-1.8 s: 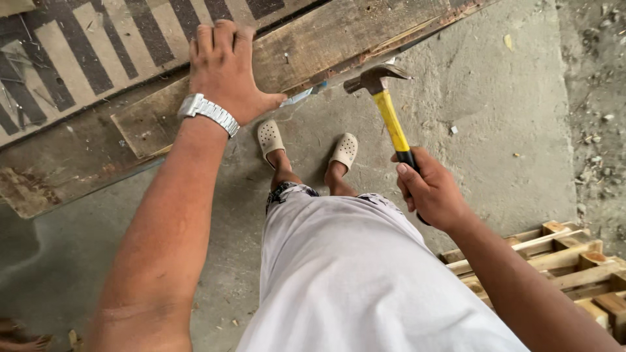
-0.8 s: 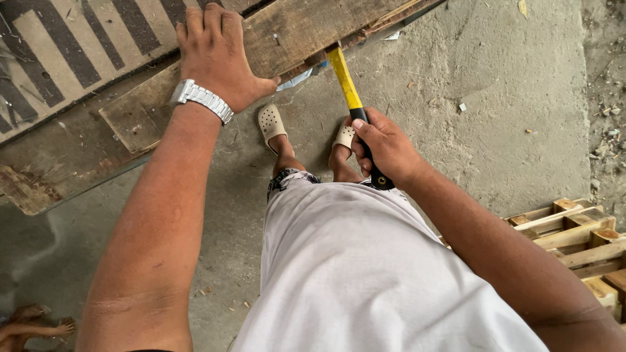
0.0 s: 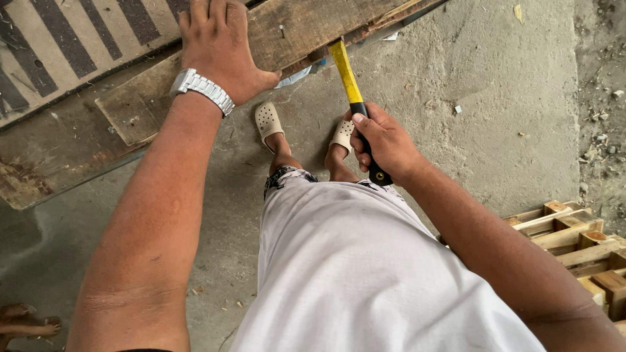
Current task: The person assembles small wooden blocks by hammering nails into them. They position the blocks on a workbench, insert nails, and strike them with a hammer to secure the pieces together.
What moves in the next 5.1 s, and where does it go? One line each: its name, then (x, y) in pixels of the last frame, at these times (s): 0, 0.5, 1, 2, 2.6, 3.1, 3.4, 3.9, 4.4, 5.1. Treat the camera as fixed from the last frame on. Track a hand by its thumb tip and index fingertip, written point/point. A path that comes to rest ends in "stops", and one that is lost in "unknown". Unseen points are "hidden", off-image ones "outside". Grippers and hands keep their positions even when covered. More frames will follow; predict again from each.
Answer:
claw hammer with yellow and black handle: (352, 93) (387, 113) (457, 41) (304, 69) (372, 114) (350, 58) (342, 58) (357, 62) (376, 68) (370, 66)
long weathered wooden plank: (289, 31) (282, 29) (256, 33) (257, 34) (272, 29) (283, 33) (277, 31) (292, 27) (279, 24) (276, 26)
left hand: (271, 73)/(236, 4) (271, 76)/(228, 5) (267, 76)/(222, 5) (263, 75)/(224, 4) (263, 74)/(230, 6) (276, 71)/(244, 8) (272, 72)/(238, 12) (273, 75)/(247, 12) (273, 76)/(239, 9) (272, 73)/(237, 10)
right hand: (358, 115)/(347, 121) (397, 154)/(405, 145) (387, 128)/(395, 108) (352, 108)/(358, 107) (387, 146)/(382, 151) (346, 77)/(341, 87) (337, 80)/(333, 90) (345, 80)/(342, 89) (361, 93)/(358, 100) (364, 97)/(354, 96)

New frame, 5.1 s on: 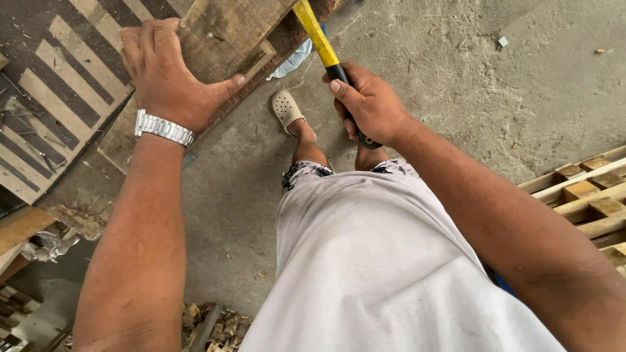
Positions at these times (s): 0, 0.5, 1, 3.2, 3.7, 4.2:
claw hammer with yellow and black handle: (327, 54) (443, 5) (347, 2) (287, 2) stops
long weathered wooden plank: (225, 34) (174, 32) (171, 42) hidden hidden hidden
pale wooden block: (258, 59) (258, 59) (258, 59) (252, 44) (238, 46) (253, 52)
left hand: (237, 84)/(179, 32) (205, 73)/outside (201, 72)/(113, 4) unknown
right hand: (337, 85)/(330, 84) (425, 34)/(446, 6) (363, 21)/outside (254, 71)/(228, 9) (233, 42)/(232, 17) (252, 64)/(247, 23)

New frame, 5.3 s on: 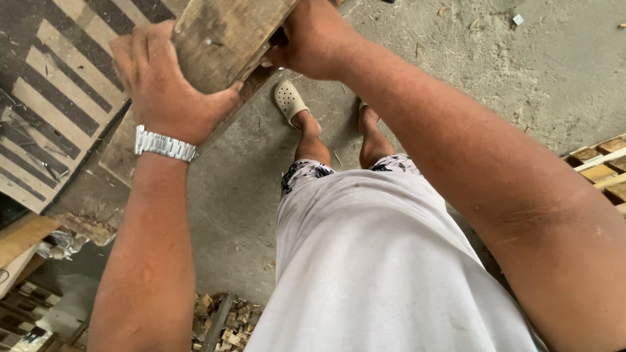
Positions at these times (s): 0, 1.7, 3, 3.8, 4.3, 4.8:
claw hammer with yellow and black handle: hidden hidden (334, 186) (316, 203) (287, 223) (266, 213)
long weathered wooden plank: (223, 37) (225, 44) (202, 94) (201, 89) (200, 87) (200, 77)
left hand: (229, 91)/(175, 33) (236, 91)/(183, 32) (226, 114)/(158, 51) (229, 118)/(150, 46) (228, 112)/(146, 47) (227, 106)/(157, 53)

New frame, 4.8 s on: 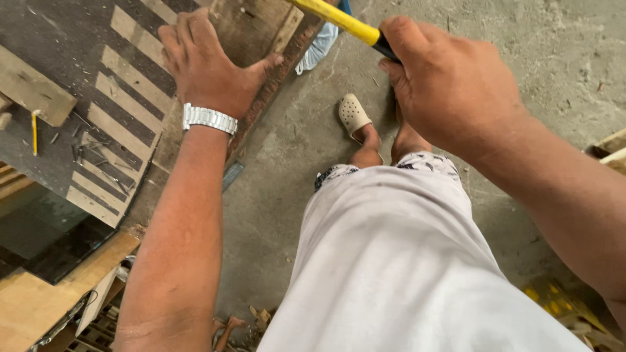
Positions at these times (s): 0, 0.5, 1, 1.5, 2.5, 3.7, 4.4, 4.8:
claw hammer with yellow and black handle: (352, 25) (349, 28) outside outside (275, 45) (428, 142) (392, 152) (310, 118)
long weathered wooden plank: (245, 29) (242, 27) (215, 12) (170, 21) (177, 32) (229, 62) (198, 61) (198, 61)
left hand: (272, 62)/(203, 7) (270, 59)/(202, 9) (263, 58)/(195, 23) (236, 61)/(164, 13) (242, 60)/(166, 12) (251, 96)/(189, 40) (145, 72)/(146, 59) (156, 78)/(157, 71)
right hand: (385, 68)/(391, 33) (390, 72)/(402, 50) (364, 85)/(377, 56) (327, 66)/(339, 69) (313, 96)/(327, 77) (443, 185)/(451, 179) (414, 186)/(426, 174) (338, 155)/(348, 138)

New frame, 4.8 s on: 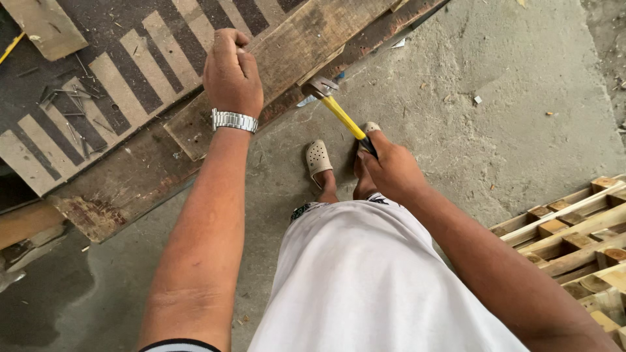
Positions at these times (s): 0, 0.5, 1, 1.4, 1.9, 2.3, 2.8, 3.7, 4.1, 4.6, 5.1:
claw hammer with yellow and black handle: (348, 121) (338, 121) (357, 155) (366, 158) (362, 160) (348, 145) (304, 95) (296, 89) (360, 167) (402, 188) (324, 106)
long weathered wooden plank: (289, 51) (289, 51) (289, 51) (289, 51) (289, 51) (289, 51) (289, 51) (275, 50) (273, 45) (270, 44) (266, 43)
steel nail: hidden (249, 69) (253, 60) (257, 52) (262, 43) (282, 50) (280, 49) (270, 47) stops
left hand: (234, 47)/(240, 42) (247, 41)/(251, 38) (260, 39)/(249, 49) (223, 65)/(236, 55) (262, 54)/(267, 55) (283, 56)/(280, 54) (283, 54)/(280, 54) (219, 49)/(219, 59) (217, 49)/(218, 63) stops
right hand: (363, 155)/(371, 145) (362, 156)/(370, 146) (376, 189)/(384, 185) (381, 192)/(387, 188) (378, 194)/(385, 190) (370, 179)/(377, 170) (347, 129)/(358, 119) (342, 125)/(354, 118) (367, 121)/(369, 121) (351, 120)/(363, 114) (329, 126)/(344, 111)

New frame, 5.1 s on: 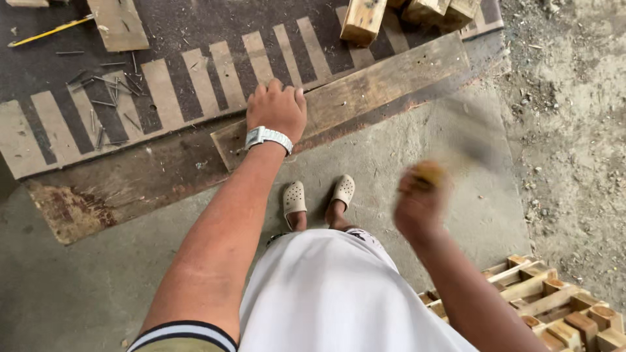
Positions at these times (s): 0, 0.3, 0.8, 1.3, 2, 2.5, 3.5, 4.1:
claw hammer with yellow and black handle: (445, 156) (471, 120) (539, 180) (400, 149) (314, 151) (143, 132) (160, 118) (160, 118)
long weathered wooden plank: (342, 100) (343, 100) (344, 94) (339, 98) (339, 103) (339, 103) (405, 95) outside
pale wooden block: hidden hidden hidden hidden hidden hidden (407, 126) outside
left hand: (300, 92)/(290, 99) (299, 91)/(290, 100) (298, 89)/(289, 97) (295, 92)/(286, 97) (309, 196)/(302, 185) (165, 158)/(145, 157) (314, 178)/(282, 130) outside
right hand: (397, 171)/(406, 162) (427, 179)/(434, 173) (434, 168)/(444, 164) (383, 168)/(395, 162) (318, 211)/(323, 174) (345, 226)/(343, 202) (421, 239)/(420, 237) (486, 149)/(483, 145)

